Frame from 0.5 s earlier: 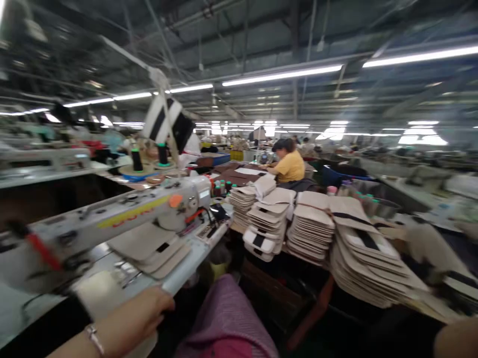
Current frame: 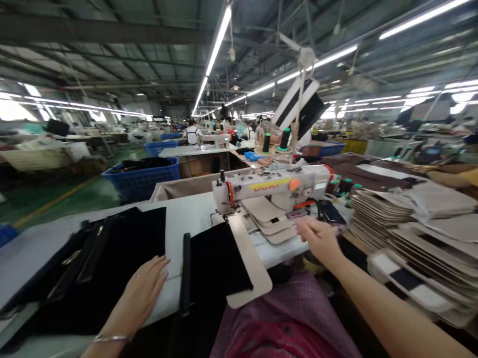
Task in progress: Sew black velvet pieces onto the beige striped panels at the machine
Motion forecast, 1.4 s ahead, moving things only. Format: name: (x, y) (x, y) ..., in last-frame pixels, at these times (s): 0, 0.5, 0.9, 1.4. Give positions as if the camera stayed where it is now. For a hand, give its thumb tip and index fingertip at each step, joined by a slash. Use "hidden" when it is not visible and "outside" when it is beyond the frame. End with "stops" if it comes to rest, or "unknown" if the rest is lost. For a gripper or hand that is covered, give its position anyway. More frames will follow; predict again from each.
right hand: (305, 225)/(309, 239) (254, 239)/(258, 243) stops

